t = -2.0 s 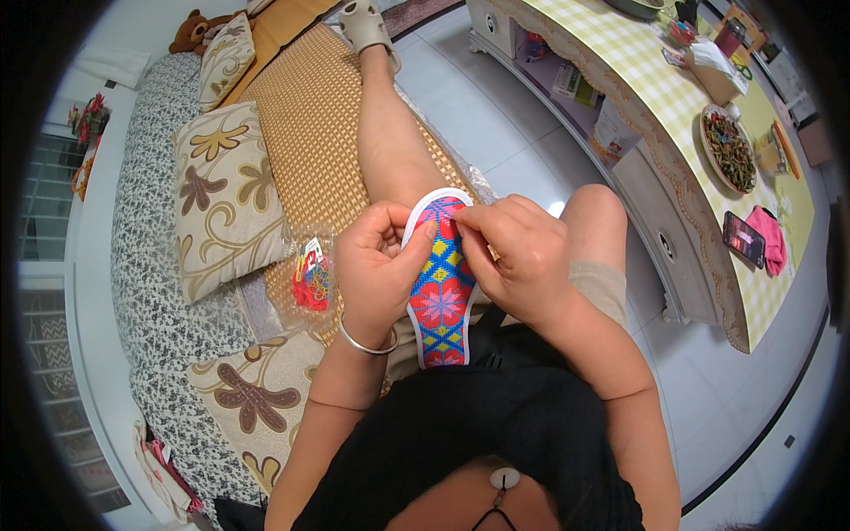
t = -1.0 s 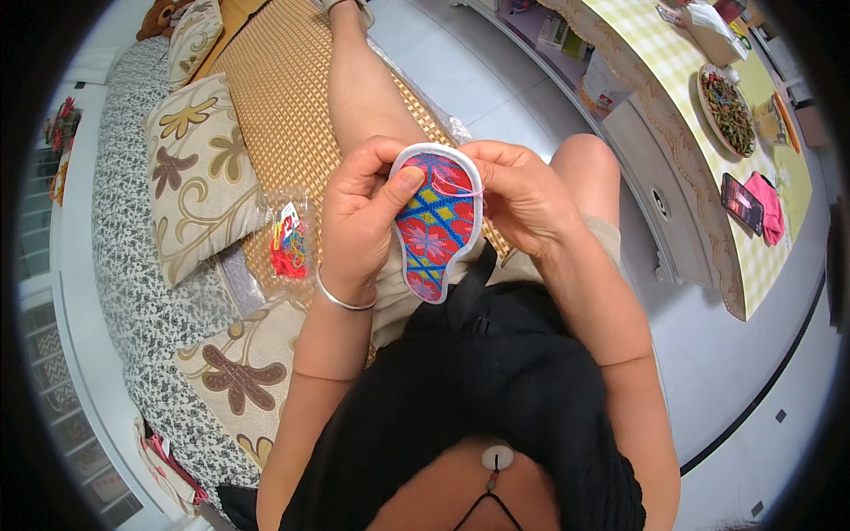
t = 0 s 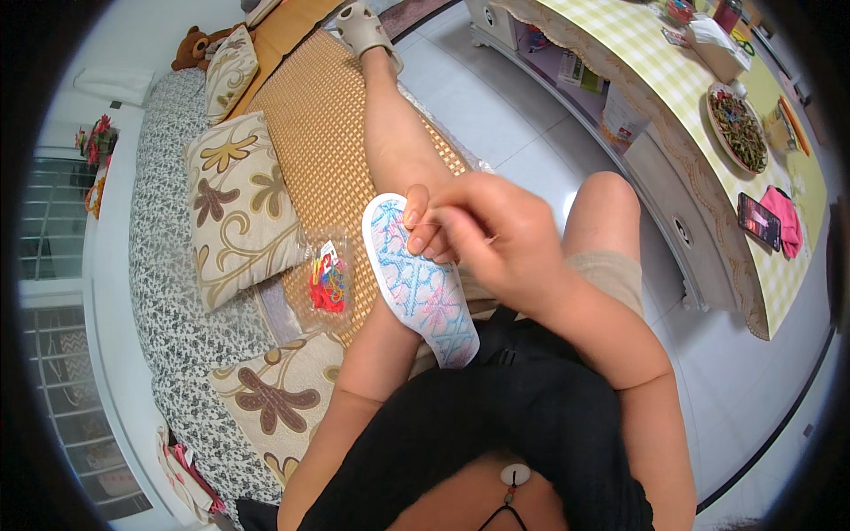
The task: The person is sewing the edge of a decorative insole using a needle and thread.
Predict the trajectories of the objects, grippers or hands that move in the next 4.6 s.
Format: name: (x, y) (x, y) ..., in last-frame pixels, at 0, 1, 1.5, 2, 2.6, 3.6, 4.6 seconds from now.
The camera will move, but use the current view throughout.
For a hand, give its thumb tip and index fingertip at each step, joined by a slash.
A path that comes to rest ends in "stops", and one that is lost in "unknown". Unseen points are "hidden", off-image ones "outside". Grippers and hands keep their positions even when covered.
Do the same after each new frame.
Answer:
colorful embroidered insole: (420, 283) (448, 272) (443, 274) (444, 269) (446, 272) (451, 259) (419, 284)
sewing needle with pink thread: (428, 212) (437, 212) (441, 212) (509, 176) (458, 210) (476, 234) (437, 200)
left hand: (398, 203)/(408, 222) (435, 216)/(437, 207) (441, 217)/(434, 214) (426, 217)/(420, 214) (432, 218)/(425, 214) (428, 222)/(423, 211) (385, 214)/(398, 227)
right hand: (456, 207)/(448, 199) (468, 209)/(461, 205) (474, 212)/(465, 194) (526, 181)/(523, 169) (474, 220)/(475, 209) (500, 192)/(502, 180) (461, 210)/(455, 201)

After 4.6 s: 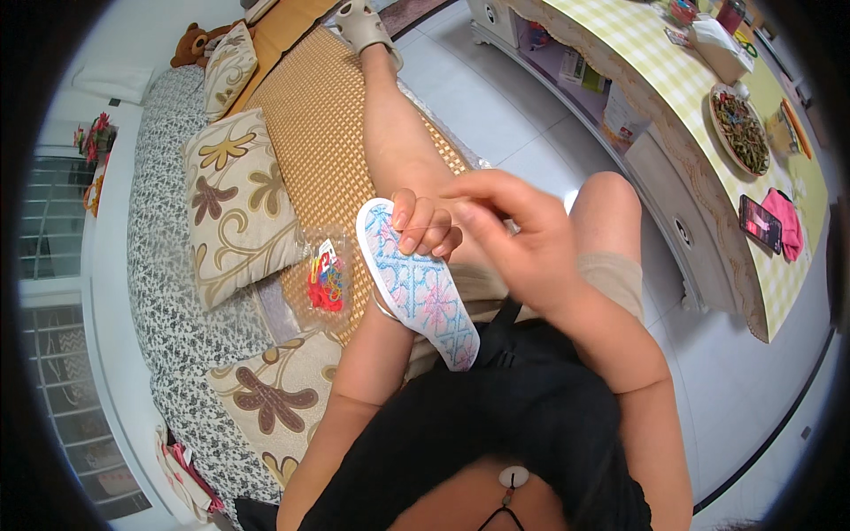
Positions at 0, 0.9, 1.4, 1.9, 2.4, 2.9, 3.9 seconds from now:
colorful embroidered insole: (418, 285) (422, 286) (443, 279) (431, 283) (421, 284) (423, 283) (448, 271)
sewing needle with pink thread: (438, 200) (413, 232) (418, 233) (423, 234) (419, 234) (423, 233) hidden
left hand: (385, 213)/(398, 227) (408, 217)/(419, 225) (436, 227)/(429, 225) (397, 218)/(423, 227) (411, 212)/(436, 220) (423, 210)/(442, 217) (436, 222)/(432, 207)
right hand: (462, 211)/(457, 202) (435, 231)/(424, 221) (464, 212)/(453, 206) (431, 238)/(438, 231) (435, 237)/(439, 240) (437, 236)/(442, 239) (466, 207)/(464, 200)

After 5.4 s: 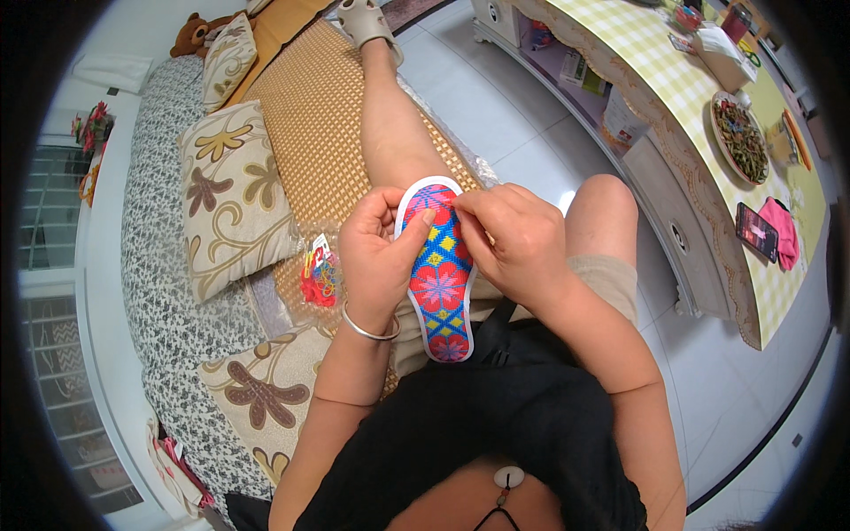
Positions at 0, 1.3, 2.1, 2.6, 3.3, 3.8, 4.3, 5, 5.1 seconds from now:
colorful embroidered insole: (440, 267) (452, 263) (444, 271) (412, 288) (407, 291) (434, 275) (432, 279) (430, 279) (425, 276)
sewing needle with pink thread: (448, 203) (477, 246) (506, 220) (401, 238) (398, 240) hidden hidden (458, 216) (519, 205)
left hand: (432, 213)/(422, 200) (440, 233)/(434, 218) (423, 225)/(422, 218) (400, 215)/(413, 219) (409, 222)/(420, 225) (423, 219)/(421, 207) (432, 221)/(428, 216) (426, 217)/(419, 215) (421, 215)/(413, 216)
right hand: (467, 214)/(469, 210) (474, 213)/(461, 217) (541, 165)/(530, 162) (425, 241)/(418, 229) (418, 241)/(412, 230) (454, 218)/(445, 215) (455, 215)/(446, 212) (483, 210)/(478, 193) (562, 167)/(548, 157)

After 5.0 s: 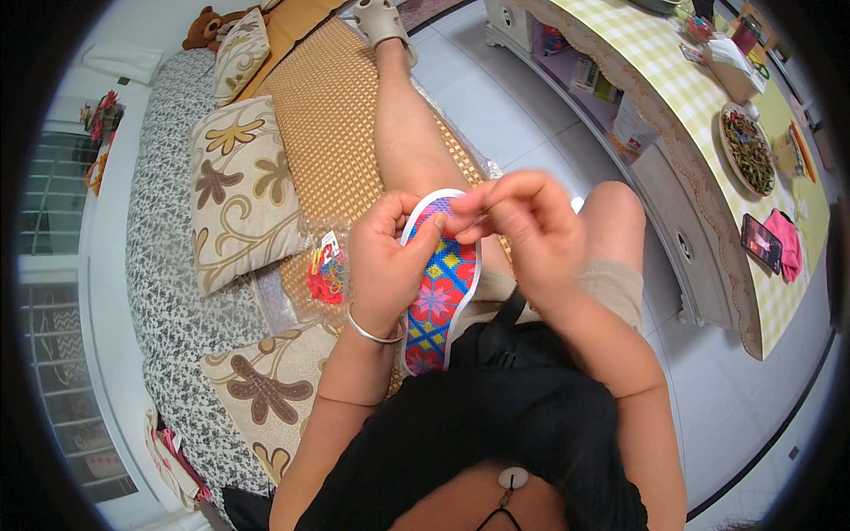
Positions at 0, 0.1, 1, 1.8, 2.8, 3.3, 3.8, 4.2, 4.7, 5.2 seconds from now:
colorful embroidered insole: (442, 279) (437, 276) (445, 272) (452, 269) (473, 277) (469, 277) (434, 280) (425, 289) (425, 288) (432, 285)
sewing needle with pink thread: (475, 216) (536, 208) (462, 212) (468, 214) (496, 259) (480, 219) (535, 201) (419, 234) (413, 232) (421, 234)
left hand: (440, 217)/(433, 215) (435, 215)/(427, 215) (435, 215)/(426, 217) (439, 222)/(428, 222) (458, 240)/(454, 231) (457, 240)/(451, 233) (412, 217)/(413, 225) (404, 220)/(416, 225) (417, 212)/(427, 220) (412, 216)/(423, 225)
right hand: (500, 211)/(496, 195) (579, 172)/(566, 162) (477, 224)/(476, 214) (472, 222)/(484, 217) (485, 218)/(480, 227) (481, 225)/(474, 232) (565, 178)/(561, 180) (443, 238)/(435, 228) (437, 238)/(427, 228) (447, 238)/(438, 227)

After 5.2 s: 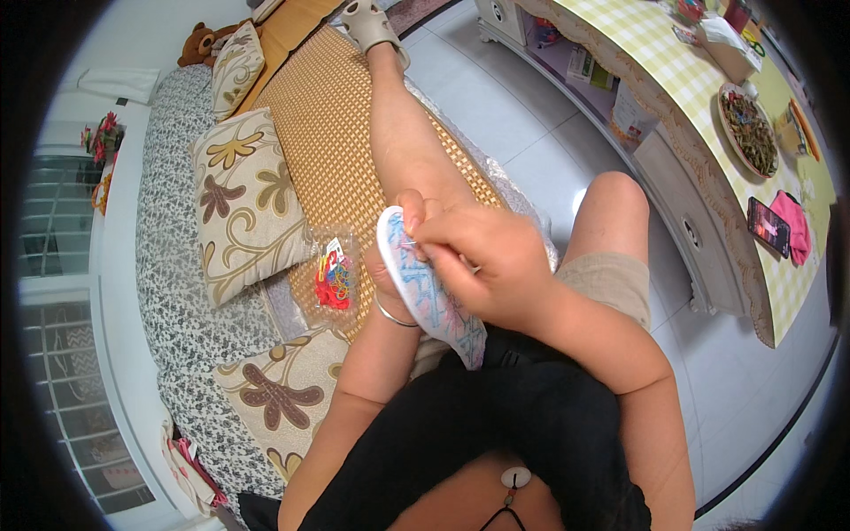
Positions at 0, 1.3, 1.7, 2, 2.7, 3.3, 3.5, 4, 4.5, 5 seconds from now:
colorful embroidered insole: (426, 289) (436, 279) (437, 279) (440, 278) (448, 279) (457, 278) (455, 280) (418, 295) stops
sewing needle with pink thread: (410, 240) (528, 180) (455, 220) (456, 219) (466, 219) (471, 250) (463, 227) (495, 194) (403, 248) (405, 250)
left hand: (403, 222)/(415, 230) (427, 227)/(420, 220) (430, 230)/(423, 212) (435, 230)/(426, 211) (438, 228)/(432, 224) (441, 242)/(438, 227) (438, 242)/(435, 229) (402, 228)/(397, 246) (413, 229)/(417, 238) (420, 234)/(428, 238)
right hand: (437, 242)/(427, 233) (545, 172)/(541, 158) (471, 231)/(471, 223) (476, 229)/(473, 220) (478, 230)/(479, 220) (476, 217)/(464, 227) (475, 210)/(465, 226) (506, 183)/(497, 186) (430, 257)/(424, 247) (428, 258)/(423, 250)

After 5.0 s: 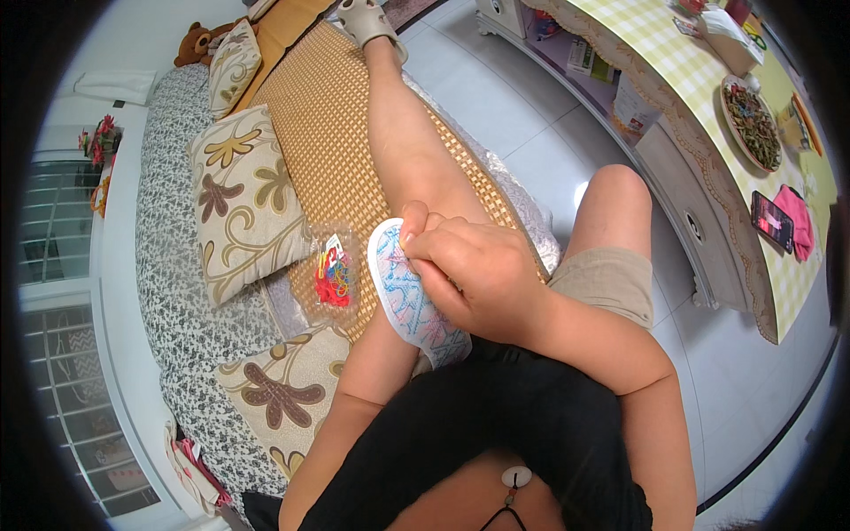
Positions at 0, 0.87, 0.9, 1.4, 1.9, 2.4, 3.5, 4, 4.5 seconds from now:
colorful embroidered insole: (412, 296) (432, 287) (432, 287) (435, 287) (436, 275) (435, 267) (437, 273) (430, 260) (451, 268)
sewing needle with pink thread: (401, 248) hidden hidden hidden (437, 210) (546, 175) (433, 199) (463, 211) (461, 241)
left hand: (416, 231)/(425, 235) (431, 228)/(430, 221) (431, 229)/(430, 221) (436, 229)/(436, 225) (429, 211)/(425, 208) (411, 207)/(406, 211) (419, 215)/(408, 218) (405, 215)/(400, 206) (430, 228)/(428, 218)
right hand: (425, 256)/(420, 248) (464, 226)/(458, 227) (464, 226)/(458, 227) (463, 224)/(455, 224) (464, 221)/(456, 204) (564, 150)/(555, 141) (450, 217)/(450, 209) (501, 167)/(497, 157) (489, 190)/(484, 204)

